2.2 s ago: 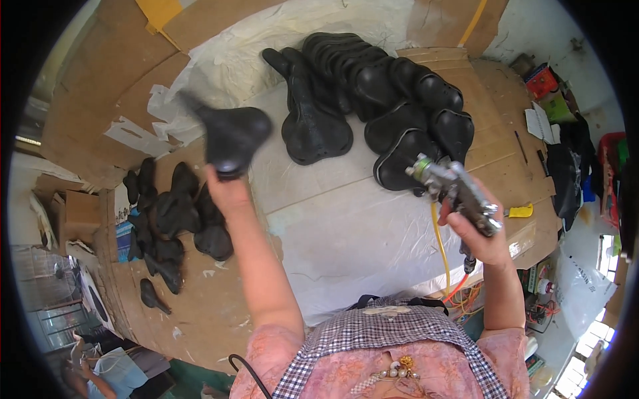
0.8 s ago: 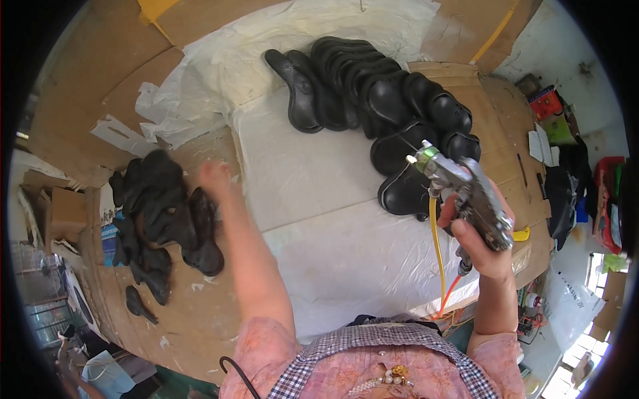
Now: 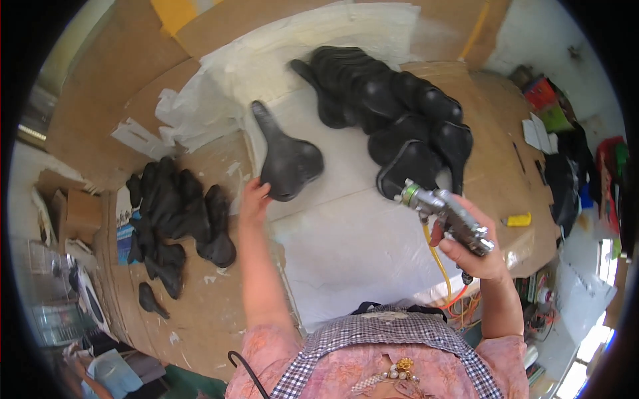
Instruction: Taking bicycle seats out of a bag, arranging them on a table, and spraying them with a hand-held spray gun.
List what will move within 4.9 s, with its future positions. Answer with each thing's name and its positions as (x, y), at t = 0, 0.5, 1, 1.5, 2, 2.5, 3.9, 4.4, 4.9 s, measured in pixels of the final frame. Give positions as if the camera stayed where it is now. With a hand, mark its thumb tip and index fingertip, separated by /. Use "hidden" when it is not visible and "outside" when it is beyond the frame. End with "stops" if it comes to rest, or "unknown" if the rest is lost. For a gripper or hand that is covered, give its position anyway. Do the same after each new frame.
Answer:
metal spray gun: (449, 214) (527, 314) (555, 272) (555, 252) (541, 254) (553, 247) (555, 220) (558, 206) (545, 201)
black bicycle seat: (453, 146) (453, 146) (453, 146) (446, 138) (378, 148) hidden hidden hidden hidden
pair of black bicycle seats: (393, 140) (393, 140) (393, 140) (393, 140) (393, 140) (393, 140) (300, 217) (258, 257) (258, 257)
black bicycle seat: (439, 106) (439, 106) (439, 106) (439, 106) (439, 106) (439, 106) (439, 106) (429, 116) (427, 91)
left hand: (260, 183)/(259, 176) (331, 182)/(325, 177) (370, 177)/(362, 172) (416, 128)/(404, 121) (322, 165)/(293, 160) (344, 160)/(331, 154) (248, 212)/(228, 215) (404, 88)/(396, 81) (371, 88)/(358, 78)
right hand: (440, 250)/(443, 200) (513, 329)/(526, 297) (550, 290)/(551, 259) (556, 268)/(550, 240) (539, 272)/(537, 242) (547, 270)/(549, 232) (556, 231)/(547, 208) (561, 219)/(553, 195) (546, 215)/(537, 193)

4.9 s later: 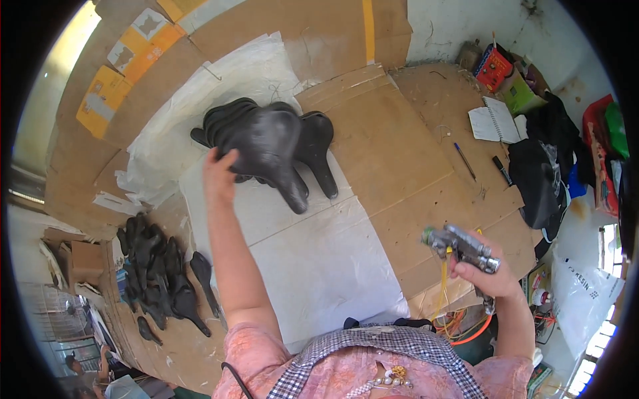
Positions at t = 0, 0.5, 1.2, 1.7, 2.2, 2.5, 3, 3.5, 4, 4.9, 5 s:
metal spray gun: (462, 247) (459, 250) (426, 240) (411, 193) (391, 237) (370, 207) (351, 229) (355, 229) (345, 224) (335, 205) (346, 181)
black bicycle seat: (316, 145) (314, 159) hidden hidden hidden hidden hidden hidden hidden hidden hidden
black bicycle seat: hidden hidden (266, 158) (198, 168) hidden hidden hidden hidden hidden hidden hidden
black bicycle seat: hidden hidden hidden (251, 151) (235, 169) (140, 260) hidden hidden hidden hidden hidden
black bicycle seat: hidden hidden hidden hidden hidden (209, 170) (194, 168) (202, 164) (180, 186) hidden hidden
left hand: (241, 151)/(234, 142) (294, 146)/(284, 139) (235, 173)/(229, 172) (182, 189)/(178, 183) (213, 174)/(209, 168) (144, 261)/(157, 254) (215, 153)/(209, 149) (205, 160)/(203, 156) (199, 169)/(198, 159) (159, 238)/(156, 244) (178, 207)/(174, 207)
right hand: (457, 271)/(452, 235) (451, 273)/(449, 236) (420, 265)/(418, 222) (400, 225)/(398, 175) (385, 260)/(382, 223) (361, 243)/(365, 189) (344, 257)/(345, 218) (346, 256)/(348, 217) (338, 250)/(340, 213) (323, 232)/(331, 191) (332, 215)/(346, 171)

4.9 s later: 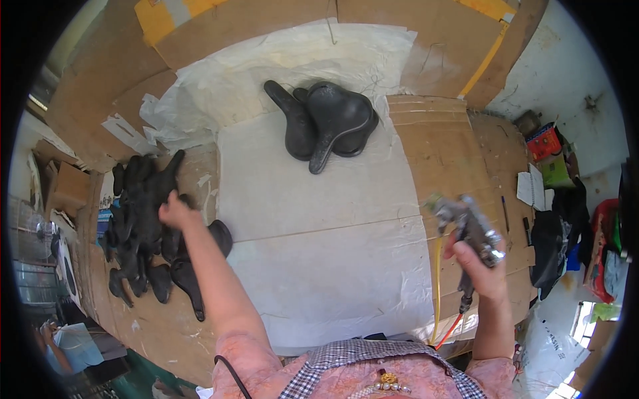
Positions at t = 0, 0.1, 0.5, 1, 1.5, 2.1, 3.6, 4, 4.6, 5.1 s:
metal spray gun: (470, 227) (482, 200) (486, 195) (477, 171) (489, 172) (444, 156) (400, 301) (432, 300) hidden hidden
small stack of black bicycle seats: (336, 118) (336, 118) (355, 115) (355, 127) (339, 121) (274, 173) hidden hidden hidden hidden
black bicycle seat: (357, 140) (357, 140) (357, 140) (357, 140) (357, 140) (357, 140) (144, 273) hidden hidden hidden
left hand: (180, 187)/(172, 192) (216, 158)/(210, 156) (328, 114)/(320, 112) (331, 130)/(322, 127) (305, 138)/(304, 130) (260, 193)/(250, 178) (129, 267)/(129, 283) (228, 375)/(239, 372) outside outside
right hand: (458, 250)/(462, 213) (480, 238)/(486, 202) (487, 237)/(488, 205) (482, 213)/(482, 185) (486, 214)/(486, 182) (445, 203)/(446, 157) (427, 271)/(428, 246) (452, 252)/(454, 227) outside outside

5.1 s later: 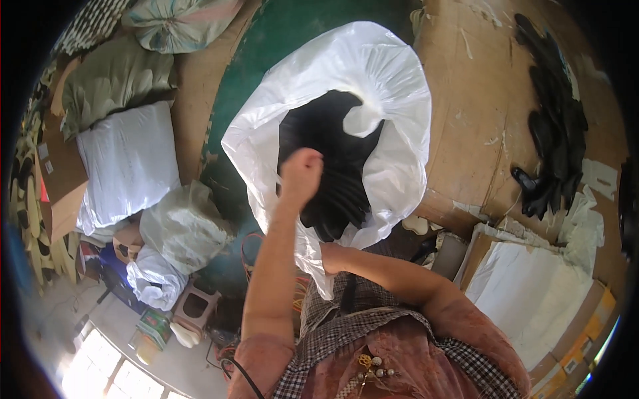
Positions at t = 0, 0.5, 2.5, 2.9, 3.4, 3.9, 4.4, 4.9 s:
white woven sack: (329, 140) (334, 138) (543, 293) (543, 293) (378, 149) (311, 132) (305, 132) (311, 133)
bunch of black bicycle seats: hidden (317, 180) (554, 312) (536, 302) stops
bunch of black bicycle seats: hidden hidden hidden hidden hidden hidden (283, 154) (291, 175)
left hand: (307, 161)/(307, 160) (310, 196)/(291, 190) (553, 328)/(574, 310) (522, 300)/(534, 285) (326, 164)/(327, 159) (232, 152)/(220, 142) (288, 155)/(270, 147) (271, 162)/(264, 154)
right hand: (318, 266)/(311, 253) (329, 200)/(334, 170) (552, 316)/(564, 310) (537, 328)/(538, 329) (410, 220)/(409, 206) (338, 202)/(340, 197) (284, 132)/(290, 107) (275, 150)/(277, 128)

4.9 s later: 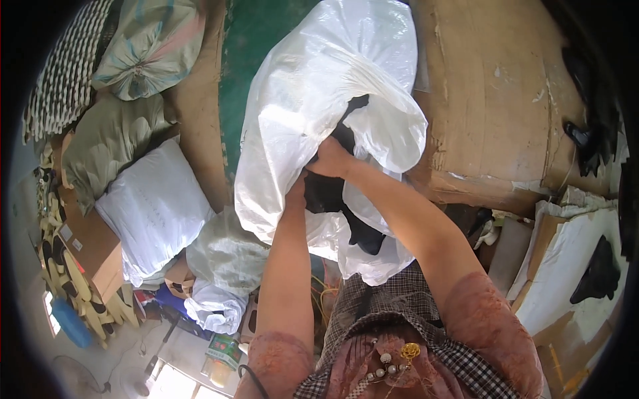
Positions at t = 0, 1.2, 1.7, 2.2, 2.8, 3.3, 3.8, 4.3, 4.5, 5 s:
white woven sack: (332, 135) (332, 135) (332, 135) (351, 132) (340, 122) (379, 136) stops
bunch of black bicycle seats: (327, 180) (599, 289) (590, 290) stops
bunch of black bicycle seats: hidden hidden hidden hidden hidden (365, 134) (351, 147) (371, 186) (439, 237) (572, 287)
left hand: (302, 170)/(293, 162) (582, 313)/(604, 296) (569, 280)/(578, 268) (331, 163)/(325, 143) (322, 147)/(317, 132) (328, 125)/(332, 136) (299, 119)/(308, 113) (329, 199)/(336, 185) (405, 259)/(398, 223) (549, 327)/(570, 303)
right hand: (298, 165)/(293, 139) (584, 325)/(592, 315) (580, 318)/(581, 315) (396, 224)/(385, 207) (357, 208)/(349, 198) (386, 161)/(399, 141) (349, 123)/(377, 107) (410, 235)/(413, 209) (505, 290)/(515, 269) (583, 325)/(586, 318)

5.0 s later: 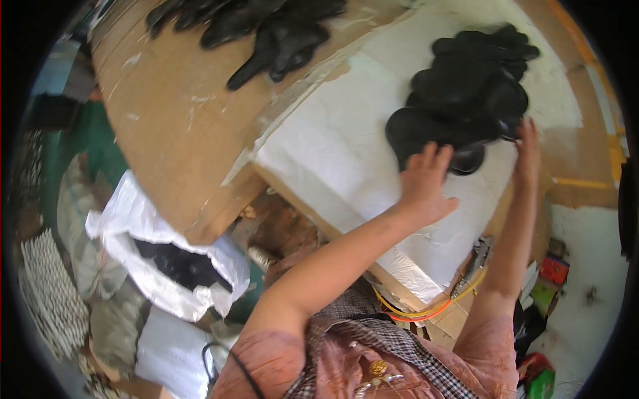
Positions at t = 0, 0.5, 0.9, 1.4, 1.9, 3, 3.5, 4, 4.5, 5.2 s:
bunch of black bicycle seats: (451, 128) (468, 123) stops
bunch of black bicycle seats: hidden hidden hidden (204, 265) (199, 257) (206, 260) (206, 262) (206, 265) (156, 257) (604, 214)
left hand: (449, 199)/(441, 147) (234, 213)/(232, 211) (187, 268)/(188, 266) (202, 278)/(197, 277) (196, 258)/(203, 260) (206, 265)/(206, 275) (200, 262)/(191, 264) (209, 264)/(208, 265) (165, 270)/(148, 268) (586, 259)/(613, 217)
right hand: (525, 126)/(526, 116) (316, 198)/(308, 177) (189, 252)/(181, 243) (203, 252)/(195, 244) (197, 249)/(195, 244) (197, 248)/(193, 243) (201, 251)/(197, 243) (204, 259)/(202, 251) (188, 278)/(179, 251) (534, 237)/(584, 201)

